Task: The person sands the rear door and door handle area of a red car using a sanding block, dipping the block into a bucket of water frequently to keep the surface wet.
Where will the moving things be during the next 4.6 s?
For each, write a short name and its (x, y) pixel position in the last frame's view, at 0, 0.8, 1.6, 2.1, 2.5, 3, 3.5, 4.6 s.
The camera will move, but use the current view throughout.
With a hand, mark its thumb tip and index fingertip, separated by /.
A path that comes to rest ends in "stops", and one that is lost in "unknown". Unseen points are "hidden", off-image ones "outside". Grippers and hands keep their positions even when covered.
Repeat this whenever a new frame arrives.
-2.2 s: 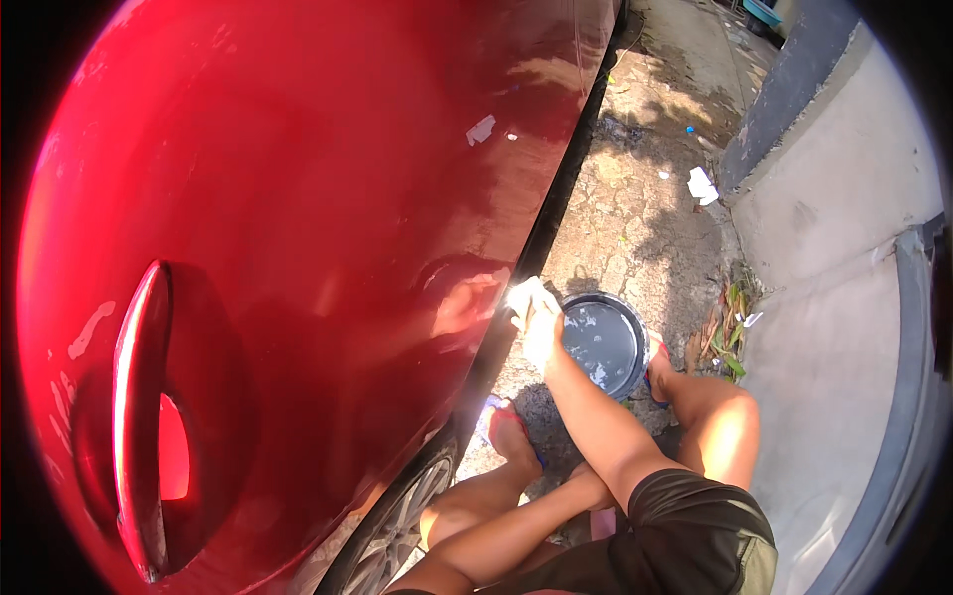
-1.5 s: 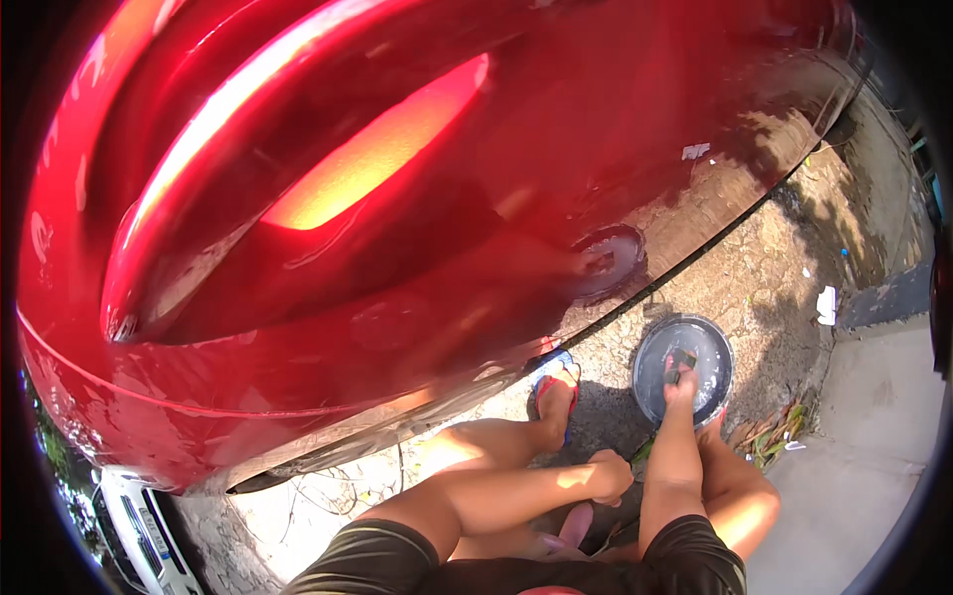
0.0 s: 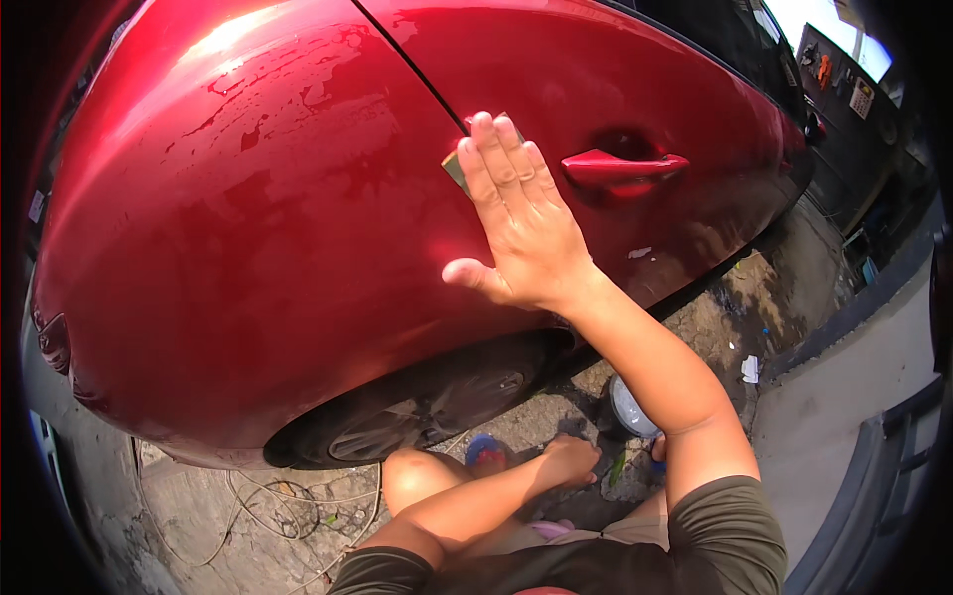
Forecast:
gray-green sandpaper piece: (471, 158) (582, 24) (528, 246) (467, 109) (450, 85) (488, 217) hidden hidden
left hand: (593, 484)/(589, 461) (604, 462)/(597, 439) (583, 469)/(580, 449) (344, 267)/(306, 232) (384, 257)/(314, 207) (368, 285)/(320, 199) (353, 301)/(302, 185) unknown
right hand: (434, 265)/(464, 127) (518, 55)/(583, 11) (471, 324)/(513, 214) (429, 239)/(465, 109) (411, 233)/(449, 96) (446, 318)/(483, 206) (593, 314)/(619, 307) (567, 353)/(584, 348)

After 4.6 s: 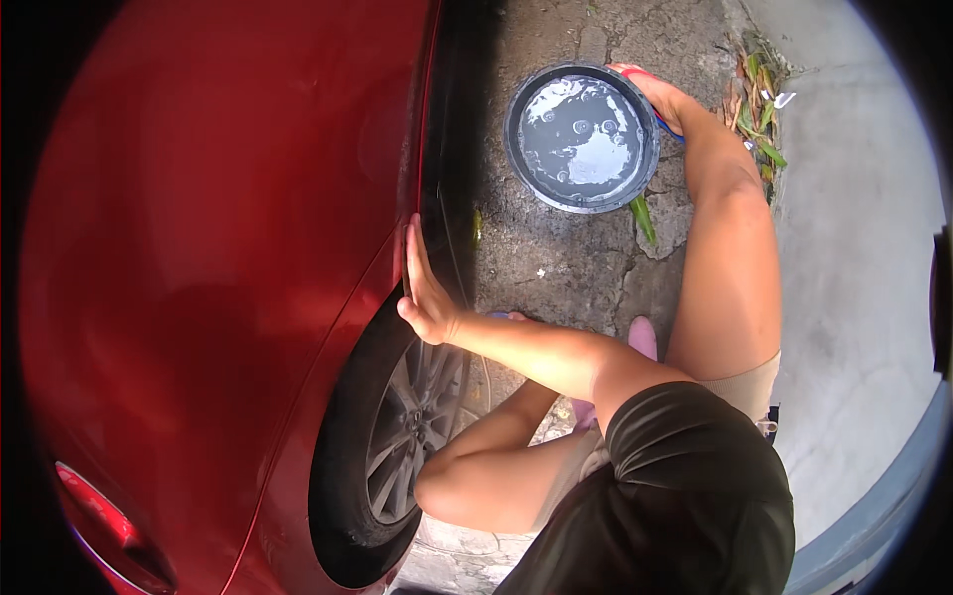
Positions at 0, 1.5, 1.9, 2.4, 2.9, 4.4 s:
gray-green sandpaper piece: hidden hidden (410, 187) hidden hidden (362, 279)
right hand: (395, 289)/(421, 206) (398, 223)/(418, 191) (400, 245)/(425, 185) (376, 262)/(412, 210) (385, 256)/(415, 241) (335, 402)/(359, 290)

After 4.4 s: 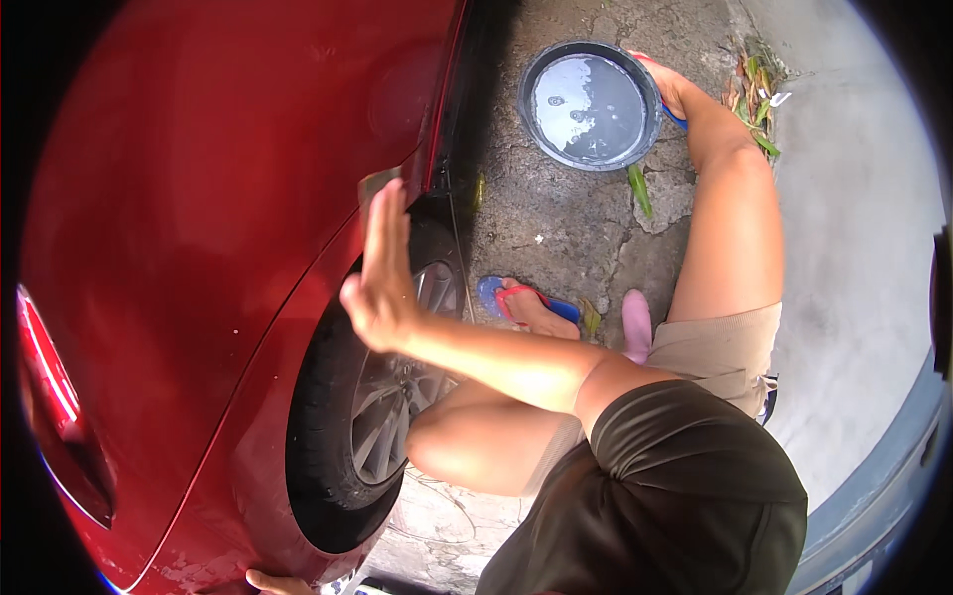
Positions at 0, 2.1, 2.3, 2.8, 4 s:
gray-green sandpaper piece: (378, 193) (434, 171) (540, 123) (589, 104) (463, 57)
right hand: (332, 318)/(371, 208) (438, 171)/(438, 164) (556, 108)/(536, 102) (597, 103)/(589, 90) (489, 43)/(464, 31)

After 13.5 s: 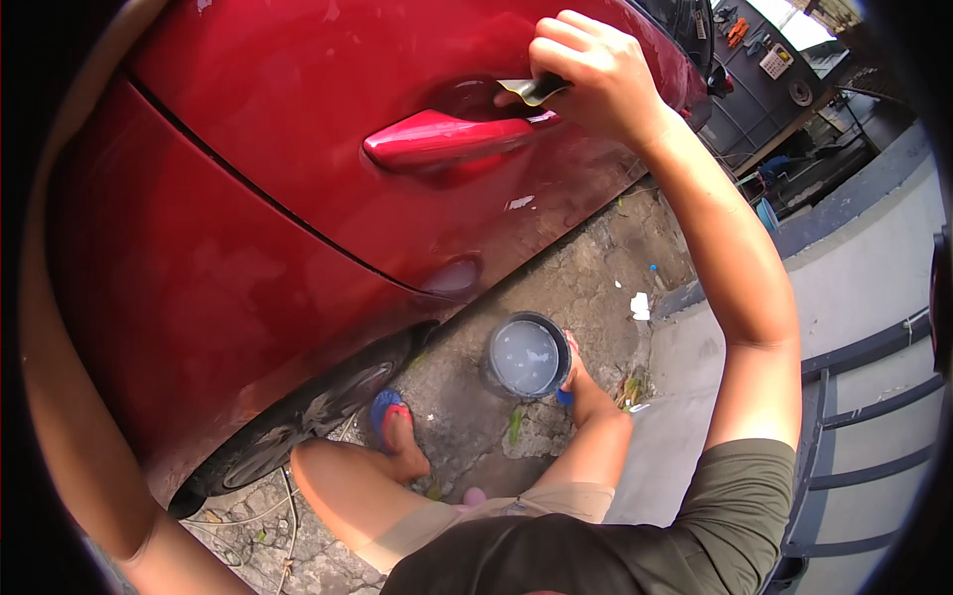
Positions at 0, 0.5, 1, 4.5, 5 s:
gray-green sandpaper piece: (532, 91) (532, 83) (474, 201) (490, 141) (493, 163)
right hand: (527, 80)/(545, 66) (519, 86)/(561, 73) (469, 221)/(473, 201) (427, 195)/(513, 116) (430, 212)/(498, 140)

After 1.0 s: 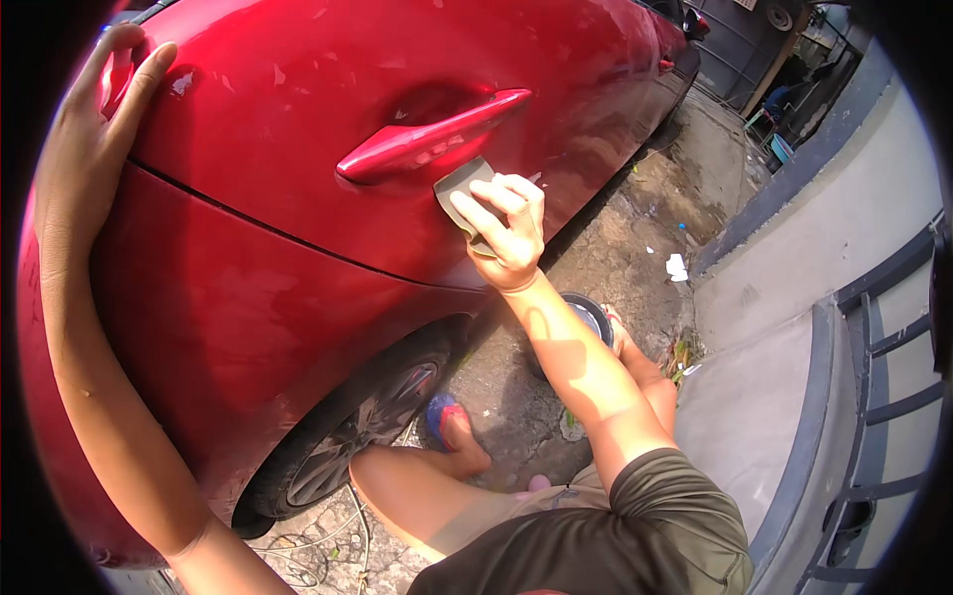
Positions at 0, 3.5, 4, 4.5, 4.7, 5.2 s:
gray-green sandpaper piece: (466, 195) (463, 138) (472, 157) (455, 127) (457, 126) (450, 139)
right hand: (468, 214)/(463, 194) (417, 198)/(482, 111) (423, 212)/(474, 135) (392, 227)/(425, 134) (401, 230)/(418, 147) (389, 230)/(403, 152)

